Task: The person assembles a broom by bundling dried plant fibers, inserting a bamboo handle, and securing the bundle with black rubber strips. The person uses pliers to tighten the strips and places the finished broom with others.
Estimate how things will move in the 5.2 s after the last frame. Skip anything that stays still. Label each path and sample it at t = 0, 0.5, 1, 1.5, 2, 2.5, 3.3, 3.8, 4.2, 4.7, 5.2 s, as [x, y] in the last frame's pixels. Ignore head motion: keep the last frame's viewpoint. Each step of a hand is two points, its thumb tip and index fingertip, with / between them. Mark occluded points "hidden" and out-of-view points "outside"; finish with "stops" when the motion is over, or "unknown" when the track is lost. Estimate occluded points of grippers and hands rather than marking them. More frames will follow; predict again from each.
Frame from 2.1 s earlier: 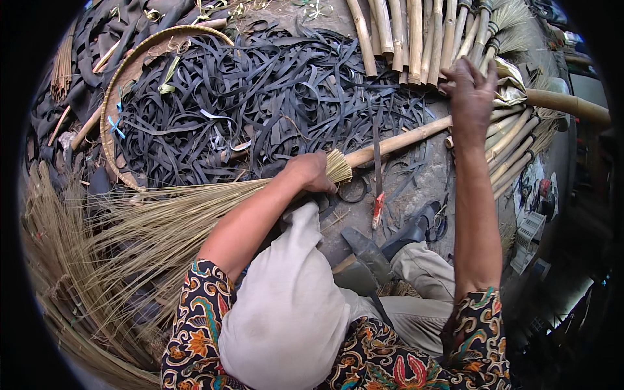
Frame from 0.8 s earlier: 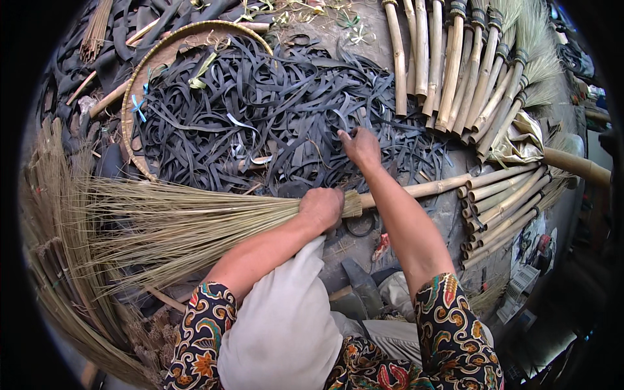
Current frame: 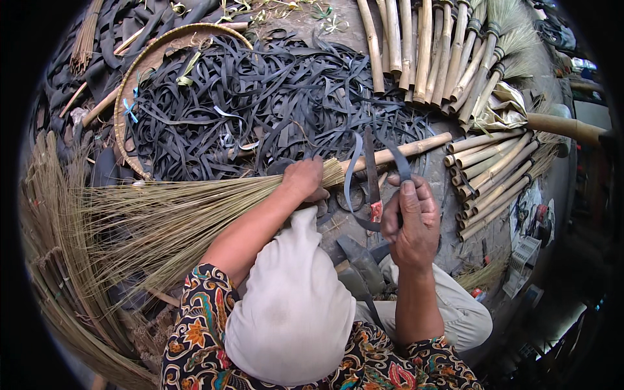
straw broom with bamboo handle: [288, 186] [282, 187] [281, 183] [299, 204] [294, 184] [292, 189] [290, 185] [302, 199] [290, 185] stops
long black rubber strip: [375, 190] [340, 177] [340, 197] [329, 198] [333, 172] [334, 180] [335, 182] [336, 184] [332, 174] [332, 181] [341, 180]
left hand: [322, 190]/[314, 168] [321, 192]/[306, 148] [315, 189]/[309, 169] [322, 227]/[321, 212] [326, 192]/[316, 168] [325, 192]/[320, 172] [316, 183]/[313, 178] [336, 193]/[338, 191] [320, 195]/[314, 172] [332, 193]/[321, 172] [320, 191]/[314, 174]
right hand: [403, 182]/[386, 180] [338, 180]/[330, 190] [342, 207]/[332, 212] [328, 176]/[330, 176] [349, 158]/[357, 162] [346, 178]/[337, 188] [346, 185]/[340, 198] [347, 185]/[341, 199] [343, 173]/[334, 181] [343, 161]/[335, 172] [351, 192]/[342, 197]

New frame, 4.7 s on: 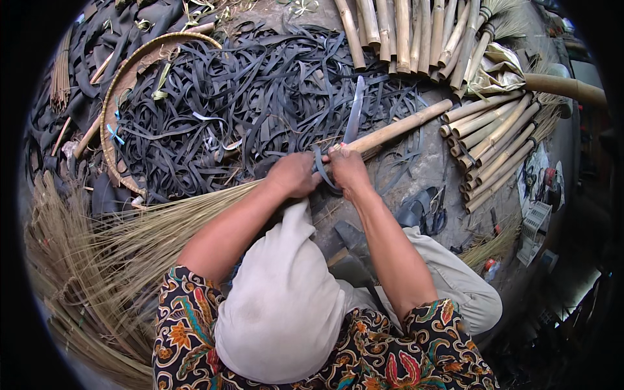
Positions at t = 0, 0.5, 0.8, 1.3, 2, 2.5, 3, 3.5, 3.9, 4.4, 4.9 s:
straw broom with bamboo handle: [280, 181] [283, 178] [293, 188] [291, 191] [294, 190] [287, 182] [287, 182] [290, 199] [286, 187] [283, 187] [291, 187]
long black rubber strip: [321, 168] [330, 166] [328, 173] [323, 172] [327, 167] [327, 162] [329, 168] [323, 180] [319, 170] [320, 170] [321, 163]
left hand: [322, 181]/[309, 160] [310, 179]/[302, 163] [318, 192]/[315, 182] [319, 198]/[312, 181] [328, 193]/[314, 167] [323, 183]/[307, 153] [325, 174]/[306, 165] [319, 183]/[308, 188] [326, 186]/[311, 173] [325, 185]/[307, 167] [324, 173]/[305, 169]
right hand: [329, 146]/[322, 158] [340, 177]/[332, 184] [340, 181]/[339, 193] [334, 162]/[339, 180] [333, 163]/[337, 180] [333, 175]/[331, 188] [343, 187]/[337, 202] [328, 188]/[325, 184] [340, 185]/[338, 174] [320, 160]/[327, 154] [326, 181]/[333, 181]

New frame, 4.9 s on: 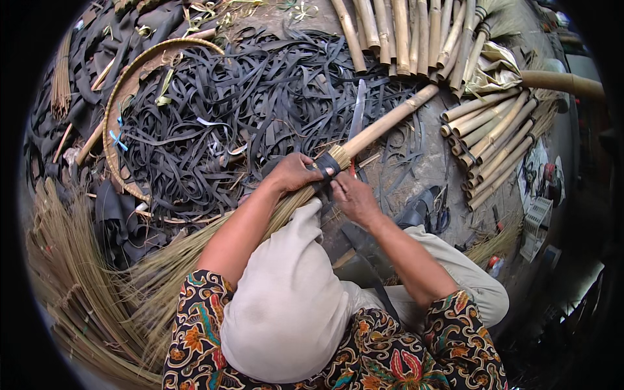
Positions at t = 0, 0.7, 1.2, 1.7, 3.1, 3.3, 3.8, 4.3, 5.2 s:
straw broom with bamboo handle: [297, 190] [293, 190] [285, 177] [291, 178] [290, 176] [289, 177] [288, 176] stops
long black rubber strip: [327, 166] [323, 166] [306, 161] [322, 165] stops
knife with red and white handle: [356, 125] [356, 125] [356, 134] [393, 178] [380, 177] [353, 174] [352, 176] [345, 175] [353, 176]
left hand: [330, 176]/[310, 172] [323, 175]/[307, 167] [316, 176]/[301, 153] [330, 183]/[308, 163] [325, 181]/[312, 160] [323, 183]/[310, 163] [325, 182]/[310, 156] [325, 177]/[310, 150] [318, 178]/[305, 155]
right hand: [332, 183]/[338, 183] [339, 176]/[346, 169] [340, 165]/[351, 160] [387, 195]/[390, 201] [367, 189]/[368, 196] [364, 189]/[369, 192] [361, 193]/[367, 199] [352, 197]/[358, 204] [360, 194]/[362, 199]

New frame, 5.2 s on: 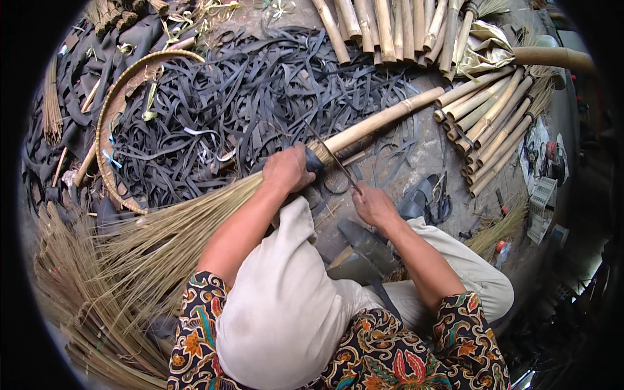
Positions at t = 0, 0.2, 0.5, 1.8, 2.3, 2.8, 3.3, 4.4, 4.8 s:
knife with red and white handle: [344, 172] [343, 177] [344, 173] [344, 178] [363, 175] [357, 177] [348, 172] [357, 174] [342, 171]

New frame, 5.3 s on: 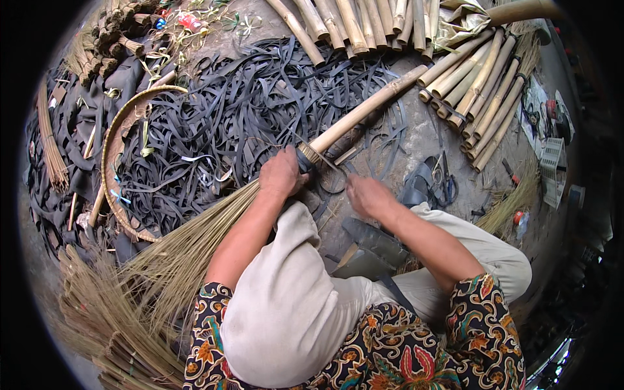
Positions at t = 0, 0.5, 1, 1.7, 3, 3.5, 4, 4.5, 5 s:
straw broom with bamboo handle: [273, 177] [274, 178] [273, 177] [278, 177] [273, 183] [279, 190] [273, 194] [272, 185] [275, 182]
knife with red and white handle: [334, 168] [336, 171] [336, 171] [342, 169] [359, 168] [368, 161] stops
black rubber strip scrap: hidden hidden hidden hidden hidden hidden [319, 184] [319, 184] [425, 186]
left hand: [307, 176]/[289, 158] [311, 175]/[289, 158] [311, 176]/[289, 156] [318, 172]/[293, 151] [307, 183]/[277, 157] [298, 203]/[277, 177] [296, 201]/[277, 177] [294, 199]/[273, 171] [294, 195]/[275, 165]
right hand: [349, 187]/[353, 187] [349, 189]/[353, 190] [349, 190]/[353, 189] [353, 187]/[359, 187] [358, 182]/[360, 185] [288, 163]/[289, 155] [312, 123]/[321, 120] [302, 177]/[309, 177] [458, 190]/[461, 186]

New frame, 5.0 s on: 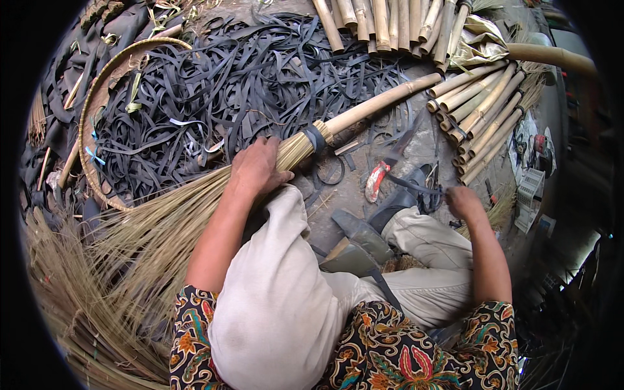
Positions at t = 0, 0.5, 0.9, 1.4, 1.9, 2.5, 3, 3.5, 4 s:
black rubber strip scrap: [421, 191] [438, 166] stops
curled black rubber strip: [330, 170] [330, 170] [328, 172] [341, 175] [303, 148] [302, 148] [321, 178] [300, 146] [300, 148]
left hand: [290, 179]/[275, 144] [290, 179]/[273, 146] [293, 175]/[276, 143] [298, 176]/[282, 146] [296, 171]/[278, 133] [298, 172]/[283, 138] [292, 169]/[276, 140] [293, 170]/[272, 129] [291, 167]/[282, 135]
right hand: [446, 200]/[449, 197] [336, 164]/[342, 161] [338, 165]/[342, 159] [348, 165]/[344, 170] [313, 151]/[307, 160] [318, 156]/[311, 164] [323, 197]/[315, 203] [313, 154]/[307, 163] [316, 162]/[310, 169]

